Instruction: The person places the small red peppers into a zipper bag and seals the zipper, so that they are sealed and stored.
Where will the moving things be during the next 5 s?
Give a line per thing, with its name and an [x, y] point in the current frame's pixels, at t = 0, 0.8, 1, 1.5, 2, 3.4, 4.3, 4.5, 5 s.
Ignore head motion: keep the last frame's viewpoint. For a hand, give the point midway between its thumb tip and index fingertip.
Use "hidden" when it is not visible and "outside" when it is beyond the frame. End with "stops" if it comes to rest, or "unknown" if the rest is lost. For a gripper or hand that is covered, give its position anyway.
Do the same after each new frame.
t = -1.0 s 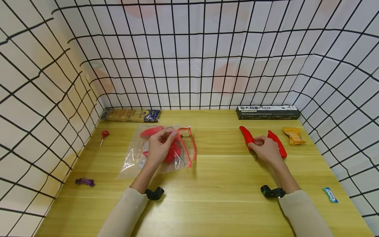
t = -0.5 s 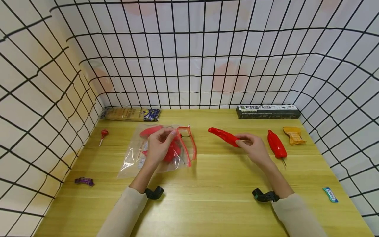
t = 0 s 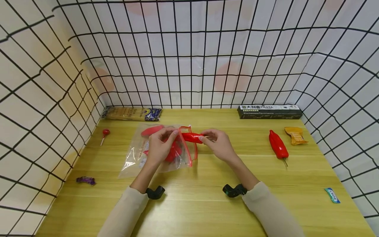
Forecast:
small red pepper: [191, 138] [183, 142] [183, 142] hidden hidden hidden hidden hidden hidden
small red pepper: [278, 145] [278, 145] [278, 145] [278, 145] [278, 145] [269, 141] [199, 141] [191, 143] [183, 149]
right hand: [203, 136] [202, 135] [201, 137] [193, 136] [215, 133] [271, 143] [210, 141] [201, 142] [193, 143]

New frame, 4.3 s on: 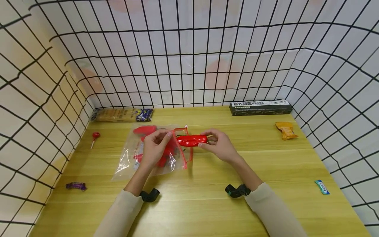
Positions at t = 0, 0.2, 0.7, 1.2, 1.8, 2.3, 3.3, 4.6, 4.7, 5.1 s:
clear zipper bag with red seal: [155, 151] [155, 152] [154, 151] [155, 151] [155, 151] [159, 150] [200, 137] [197, 142] [197, 142] [196, 139]
small red pepper: [191, 140] [183, 142] [175, 149] hidden hidden hidden hidden hidden hidden hidden
left hand: [175, 133] [174, 133] [174, 132] [174, 133] [175, 132] [170, 128] [192, 117] [178, 118] [178, 118] [167, 115]
right hand: [202, 140] [194, 141] [186, 142] [196, 147] [188, 142] [202, 142] [200, 103] [180, 116] [181, 117] [203, 115]

